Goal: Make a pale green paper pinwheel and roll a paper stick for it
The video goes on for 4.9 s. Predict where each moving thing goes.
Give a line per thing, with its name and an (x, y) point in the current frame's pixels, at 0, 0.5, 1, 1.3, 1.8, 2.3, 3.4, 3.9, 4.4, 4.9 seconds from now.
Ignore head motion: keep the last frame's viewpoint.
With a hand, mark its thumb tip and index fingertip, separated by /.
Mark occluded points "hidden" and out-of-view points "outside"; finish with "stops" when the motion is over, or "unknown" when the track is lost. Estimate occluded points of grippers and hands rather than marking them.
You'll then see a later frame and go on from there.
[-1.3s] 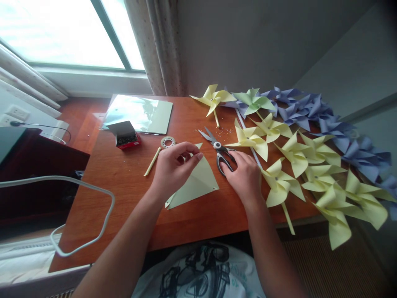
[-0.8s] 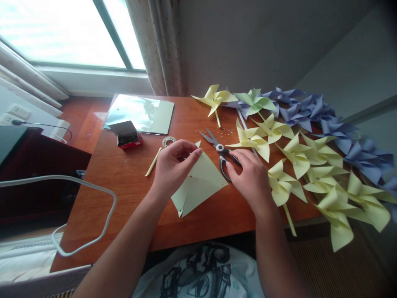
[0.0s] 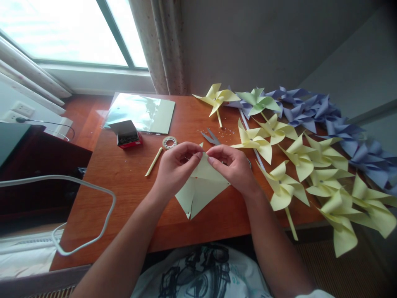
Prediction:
pale green paper square: (198, 180) (198, 180) (196, 180) (204, 168) (211, 151) (201, 157) (199, 185) stops
left hand: (205, 156)/(203, 154) (208, 156)/(204, 158) (209, 157)/(204, 159) (197, 146)/(198, 149) (193, 145)/(192, 136) (188, 141)/(183, 148) (208, 164)/(207, 166) (207, 159)/(206, 160) (205, 158)/(205, 160) (203, 154)/(201, 161)
right hand: (208, 159)/(206, 157) (208, 159)/(205, 157) (206, 160)/(205, 161) (225, 146)/(225, 147) (239, 144)/(239, 145) (230, 147)/(231, 149) (210, 155)/(209, 152) stops

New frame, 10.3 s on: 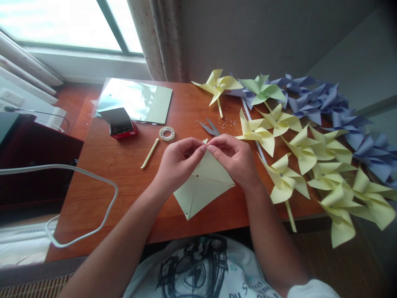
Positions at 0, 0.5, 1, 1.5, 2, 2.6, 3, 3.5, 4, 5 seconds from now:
left hand: (212, 151)/(208, 153) (207, 150)/(207, 153) (204, 152)/(207, 154) (202, 151)/(206, 154) (203, 152)/(206, 153) stops

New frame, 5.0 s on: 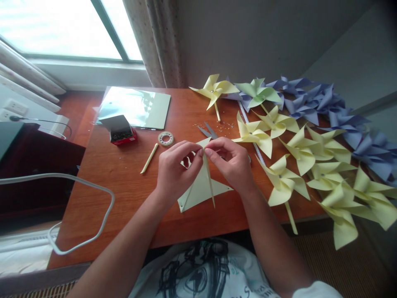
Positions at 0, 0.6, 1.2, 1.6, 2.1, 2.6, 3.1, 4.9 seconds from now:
black-handled scissors: (214, 137) (214, 137) (214, 137) (219, 146) (221, 143) (215, 155) (214, 155) (221, 139)
pale green paper square: (203, 179) (201, 176) (200, 175) (198, 174) (195, 175) (197, 174) (197, 172) (193, 180)
left hand: (202, 153)/(204, 157) (204, 154)/(205, 156) (205, 153)/(202, 154) (202, 151)/(200, 152) (199, 149)/(197, 152) (199, 150)/(199, 149) (195, 151)/(199, 148) (208, 155)/(200, 154)
right hand: (206, 151)/(205, 152) (208, 152)/(207, 154) (215, 147)/(212, 149) (228, 160)/(229, 149) (223, 162)/(228, 145) (214, 172)/(219, 149) (214, 171)/(219, 149) (223, 158)/(228, 143)

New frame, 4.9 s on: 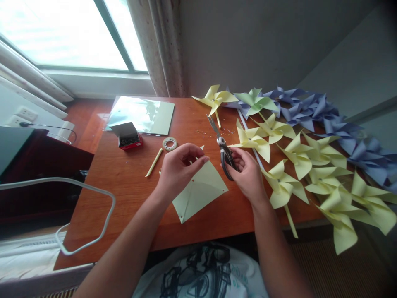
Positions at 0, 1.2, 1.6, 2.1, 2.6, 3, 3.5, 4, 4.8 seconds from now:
black-handled scissors: (222, 144) (218, 148) (210, 137) stops
pale green paper square: (196, 182) (196, 183) (196, 180) (199, 180) (198, 181) (198, 182) (198, 182) (199, 182) (205, 170)
left hand: (210, 159)/(203, 158) (210, 159)/(203, 162) (207, 155)/(198, 158) (203, 155)/(201, 153) (203, 154)/(200, 156) (204, 151)/(201, 155) (203, 150)/(199, 156) (203, 150)/(199, 155) (193, 148)/(193, 150)
right hand: (224, 162)/(228, 149) (223, 162)/(225, 154) (208, 158)/(205, 153) (208, 156)/(207, 157) (208, 159)/(205, 160) (208, 159)/(205, 161) (207, 160)/(205, 162) (208, 159)/(205, 162) (218, 148)/(216, 149)

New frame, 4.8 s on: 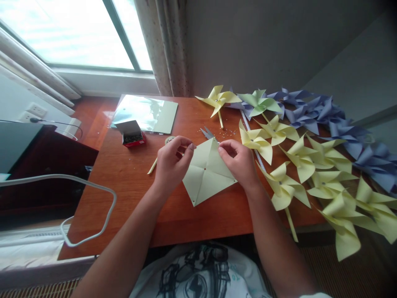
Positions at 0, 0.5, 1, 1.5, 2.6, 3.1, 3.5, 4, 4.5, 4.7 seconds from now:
left hand: (195, 147)/(194, 149) (177, 144)/(180, 145) (135, 138)/(131, 134) (142, 141)/(139, 139) (138, 138)/(136, 136) (138, 133)/(136, 134) (178, 139)/(176, 140) (214, 155)/(209, 157) (206, 155)/(209, 156) (208, 151)/(204, 151)
right hand: (220, 148)/(217, 149) (220, 153)/(221, 148) (223, 153)/(220, 146) (222, 152)/(220, 147) (221, 152)/(219, 149) (222, 153)/(219, 149) (224, 146)/(221, 143) (210, 155)/(213, 159) (211, 153)/(214, 156) (212, 152)/(214, 155)

